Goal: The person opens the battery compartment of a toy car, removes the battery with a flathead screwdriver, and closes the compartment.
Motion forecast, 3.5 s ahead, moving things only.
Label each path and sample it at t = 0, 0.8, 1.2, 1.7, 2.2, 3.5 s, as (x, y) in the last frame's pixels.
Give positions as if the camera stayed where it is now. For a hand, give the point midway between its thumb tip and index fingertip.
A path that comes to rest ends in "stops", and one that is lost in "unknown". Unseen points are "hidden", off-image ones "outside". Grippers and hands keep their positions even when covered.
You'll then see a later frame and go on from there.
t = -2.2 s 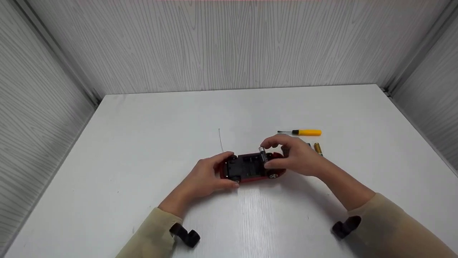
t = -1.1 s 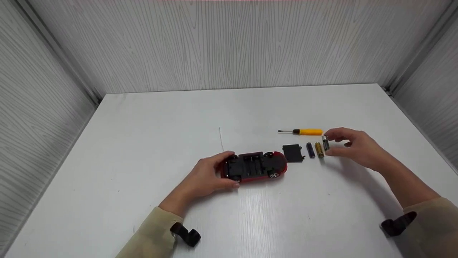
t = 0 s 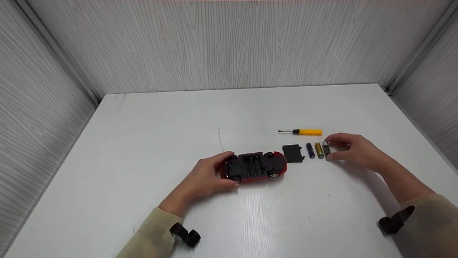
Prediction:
right hand: (321, 146) (320, 146) (320, 146) (320, 145) (314, 141) (291, 150)

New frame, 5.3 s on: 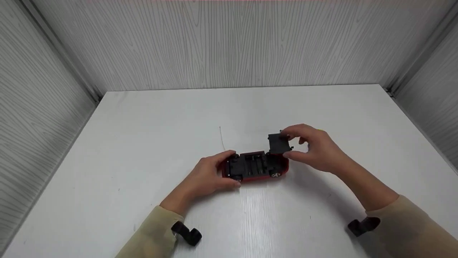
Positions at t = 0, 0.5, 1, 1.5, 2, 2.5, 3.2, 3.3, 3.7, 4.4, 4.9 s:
black battery cover: (279, 143) (265, 155) (259, 161) (256, 163) (254, 163) stops
right hand: (280, 142) (266, 151) (259, 156) (255, 158) (254, 158) (255, 159) stops

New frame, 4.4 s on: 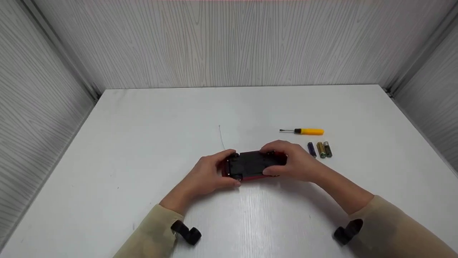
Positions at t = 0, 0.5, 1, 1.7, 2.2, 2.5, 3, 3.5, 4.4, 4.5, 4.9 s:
right hand: (259, 159) (257, 160) (258, 159) (258, 159) (258, 159) (258, 158) (271, 151) (280, 155) (279, 162) stops

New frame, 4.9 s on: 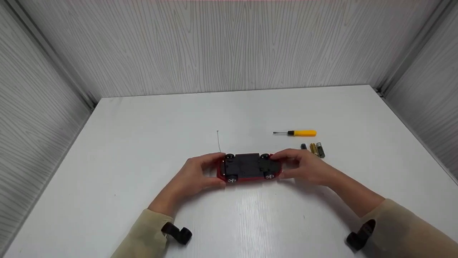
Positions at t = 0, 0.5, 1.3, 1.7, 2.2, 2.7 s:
red toy car: (249, 167) (251, 157) (251, 146) (252, 145) stops
black battery cover: (248, 166) (249, 154) (249, 141) (249, 140) hidden hidden
left hand: (224, 166) (223, 156) (219, 147) (219, 145) (219, 145) (220, 141)
right hand: (272, 164) (275, 152) (279, 140) stops

